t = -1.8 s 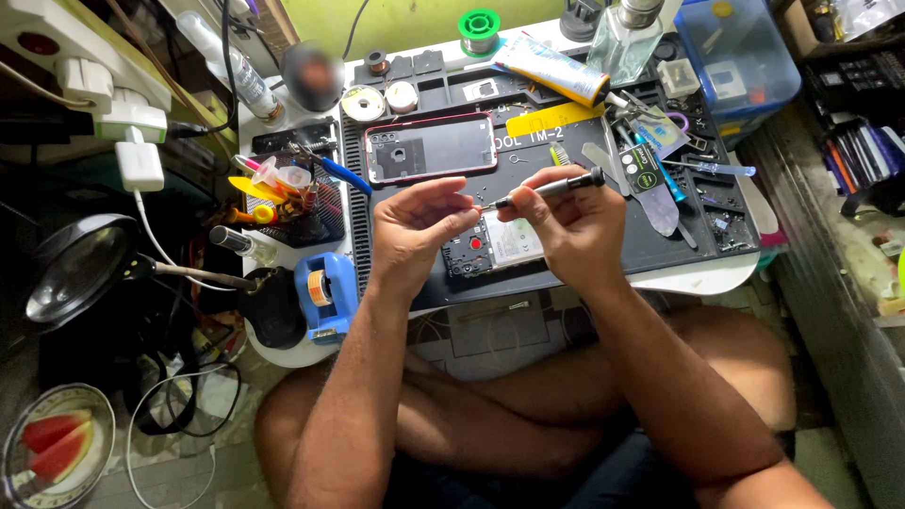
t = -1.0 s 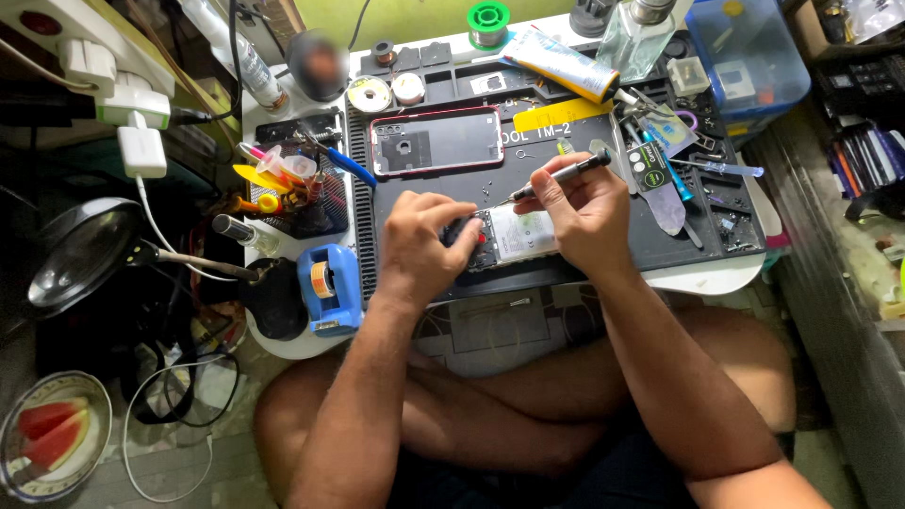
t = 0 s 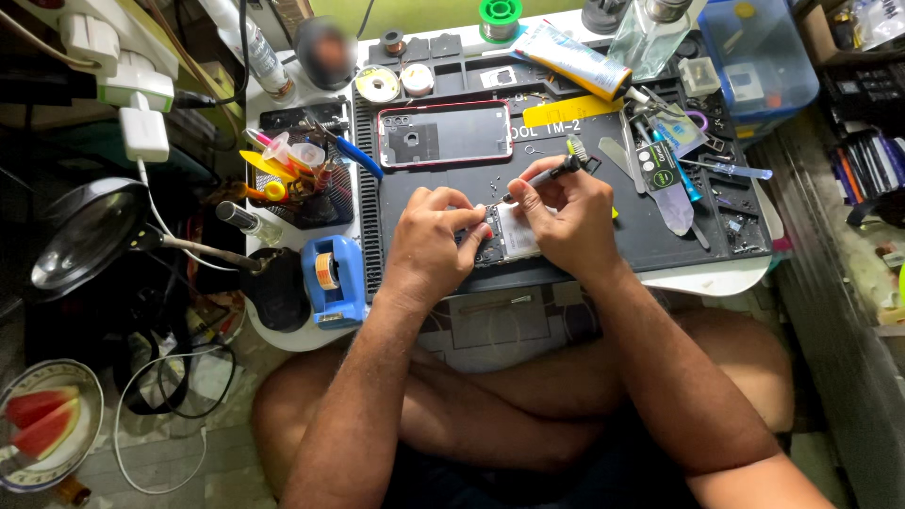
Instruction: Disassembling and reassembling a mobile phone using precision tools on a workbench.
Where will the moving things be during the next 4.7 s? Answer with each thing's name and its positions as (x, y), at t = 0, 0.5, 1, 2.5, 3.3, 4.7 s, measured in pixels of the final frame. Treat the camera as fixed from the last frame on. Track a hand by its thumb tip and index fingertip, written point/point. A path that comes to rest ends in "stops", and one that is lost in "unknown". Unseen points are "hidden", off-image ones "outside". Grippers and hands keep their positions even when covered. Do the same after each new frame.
black precision screwdriver: (540, 180) (514, 180) (500, 172) (504, 174) (536, 146) (534, 164)
left hand: (484, 227)/(483, 215) (484, 228)/(486, 215) (484, 229)/(481, 216) (481, 232)/(476, 227) (479, 226)/(473, 222) (482, 203)/(480, 206)
right hand: (514, 182)/(523, 183) (489, 189)/(496, 184) (492, 179)/(490, 157) (488, 183)/(494, 164) (518, 148)/(537, 122) (514, 168)/(530, 137)

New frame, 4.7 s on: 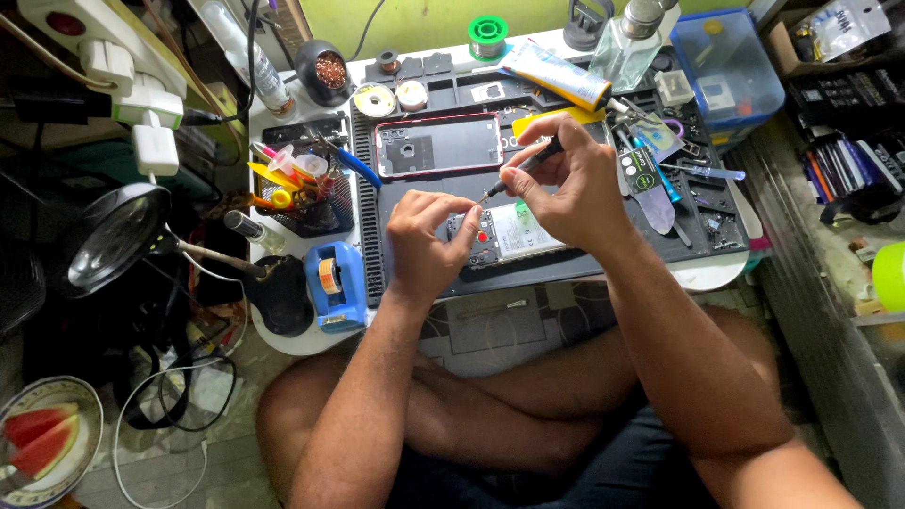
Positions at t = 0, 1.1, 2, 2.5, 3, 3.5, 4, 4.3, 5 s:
black precision screwdriver: (523, 168) (526, 170) (516, 229) (514, 228) (507, 230) (514, 236) (513, 231) (505, 234) (533, 181)
left hand: (476, 208)/(474, 210) (482, 217)/(482, 216) (494, 258)/(478, 216) (468, 198)/(474, 196) (472, 195)/(476, 204) (474, 194)/(478, 194) (481, 197)/(472, 193) (463, 191)/(456, 192) (468, 208)/(446, 203)
right hand: (505, 173)/(518, 144) (505, 181)/(516, 149) (497, 234)/(497, 209) (499, 239)/(503, 217) (492, 246)/(494, 222) (509, 243)/(502, 230) (501, 241)/(506, 224) (500, 242)/(495, 228) (509, 181)/(540, 153)

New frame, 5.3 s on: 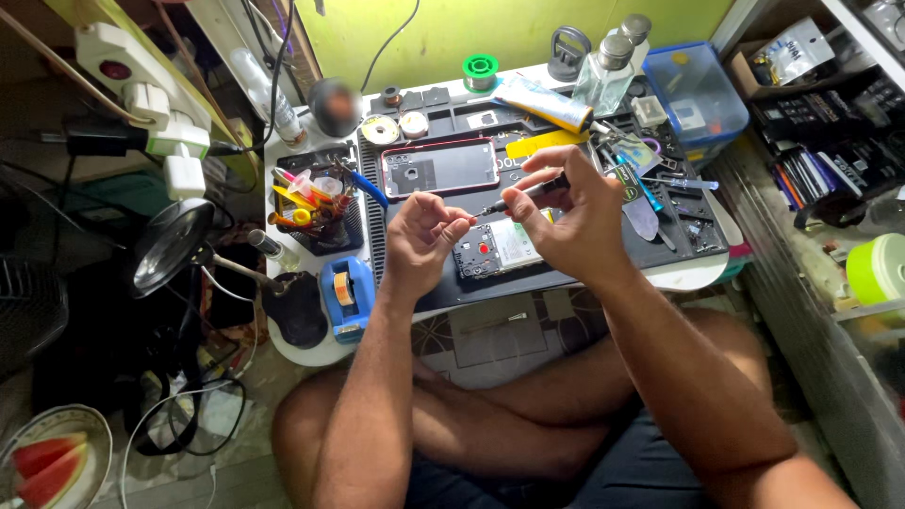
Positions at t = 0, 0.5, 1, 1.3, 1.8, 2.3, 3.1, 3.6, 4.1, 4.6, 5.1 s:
black precision screwdriver: (523, 198) (519, 198) (508, 205) (498, 199) (467, 203) (458, 206) (456, 205) (468, 179) (513, 176) (515, 181) (516, 185)
left hand: (467, 221)/(449, 217) (467, 219)/(447, 214) (454, 210)/(441, 207) (446, 215)/(442, 194) (450, 248)/(442, 220) (453, 249)/(444, 226) (451, 247)/(444, 229) (452, 246)/(454, 230) (468, 245)/(455, 229) (469, 232)/(465, 211) (479, 226)/(478, 222)
right hand: (505, 197)/(526, 170) (498, 201)/(514, 170) (486, 202)/(501, 191) (482, 202)/(484, 176) (458, 207)/(449, 182) (448, 214)/(439, 196) (440, 210)/(449, 194) (452, 186)/(457, 162) (498, 172)/(508, 152) (505, 168)/(514, 152) (500, 174)/(514, 156)

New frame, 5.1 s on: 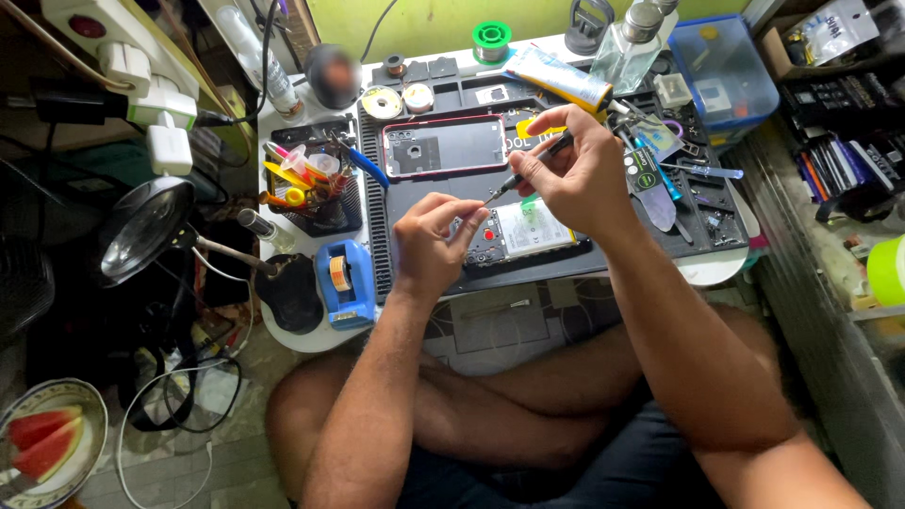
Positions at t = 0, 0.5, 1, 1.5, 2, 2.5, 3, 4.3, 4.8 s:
black precision screwdriver: (529, 167) (526, 169) (527, 175) (529, 169) (531, 171) (531, 172) (528, 179) (472, 230) (464, 237)
left hand: (486, 210)/(485, 205) (483, 212)/(483, 207) (486, 219)/(486, 215) (485, 213)/(484, 205) (483, 209)/(478, 197) (486, 212)/(478, 204) (495, 227)/(482, 203) (465, 236)/(456, 224) (460, 233)/(452, 230)
right hand: (512, 154)/(528, 135) (506, 159)/(521, 139) (503, 179)/(508, 149) (505, 172)/(517, 142) (510, 172)/(526, 140) (508, 172)/(522, 142) (502, 179)/(516, 147) (459, 243)/(445, 224) (456, 251)/(444, 231)

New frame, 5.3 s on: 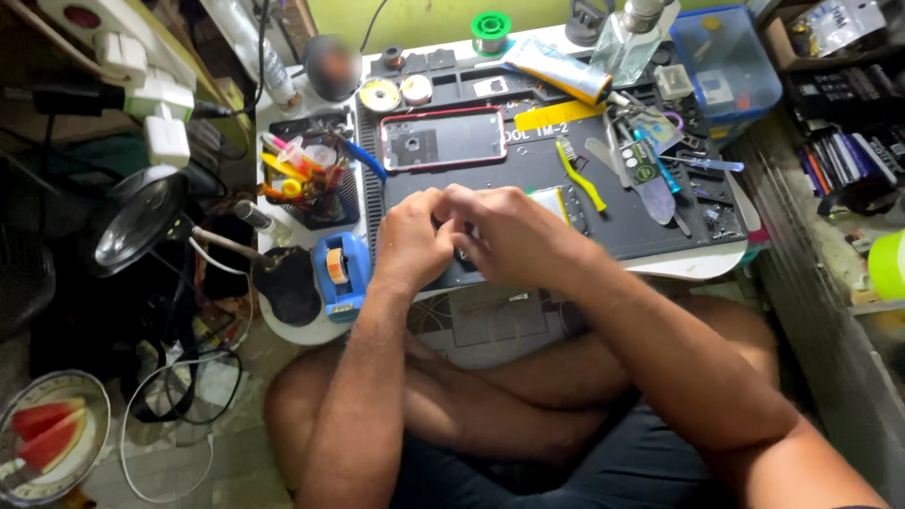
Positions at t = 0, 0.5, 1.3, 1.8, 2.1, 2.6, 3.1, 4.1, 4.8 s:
black precision screwdriver: (464, 226) (463, 225) (525, 159) (523, 164) (525, 164) (527, 164) (525, 164) (519, 165) (520, 171)
left hand: (458, 221)/(444, 219) (452, 219)/(444, 221) (455, 214)/(456, 210) (481, 208)/(480, 199) (479, 204)/(481, 199) (474, 202)/(479, 196) (472, 198)/(474, 198) (456, 183)/(466, 186) (461, 185)/(468, 179)
right hand: (458, 238)/(451, 222) (457, 235)/(459, 220) (510, 152)/(522, 135) (506, 155)/(519, 137) (508, 152)/(521, 135) (511, 150)/(524, 135) (509, 152)/(522, 135) (494, 162)/(515, 142) (494, 172)/(515, 146)

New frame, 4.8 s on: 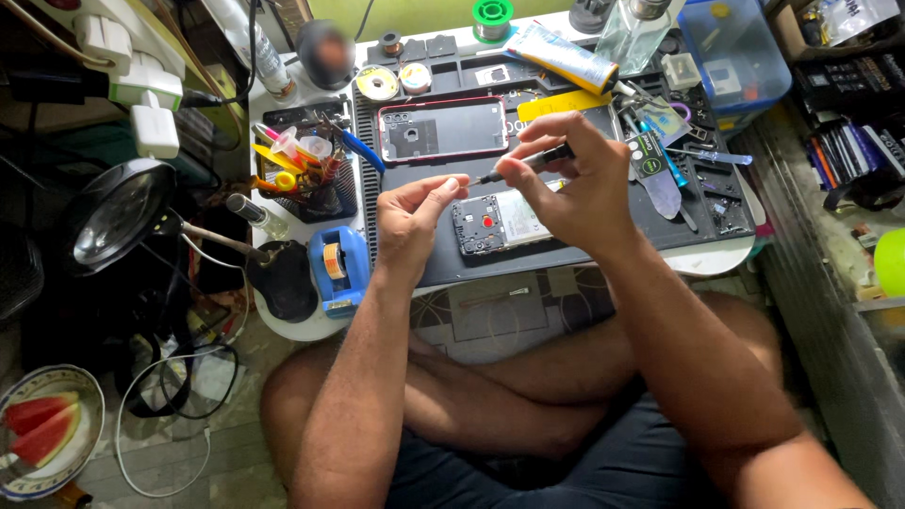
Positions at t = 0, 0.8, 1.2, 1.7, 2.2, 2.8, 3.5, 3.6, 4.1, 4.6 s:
black precision screwdriver: (525, 164) (523, 184) (512, 191) (508, 193) (510, 188) (512, 166) (513, 166) (513, 166) (517, 168) (484, 198)
left hand: (462, 178)/(469, 172) (465, 187)/(460, 175) (457, 184)/(447, 175) (453, 185)/(443, 181) (461, 188)/(456, 180) (473, 194)/(468, 187) (472, 192)/(467, 186) (474, 193)/(469, 186) (455, 206)/(461, 178) (423, 196)/(439, 168)
right hand: (497, 165)/(519, 138) (499, 190)/(499, 161) (491, 194)/(491, 178) (492, 199)/(487, 183) (496, 196)/(496, 179) (490, 166)/(507, 146) (491, 167)/(508, 145) (492, 164)/(508, 143) (493, 164)/(512, 141) (466, 209)/(465, 187)

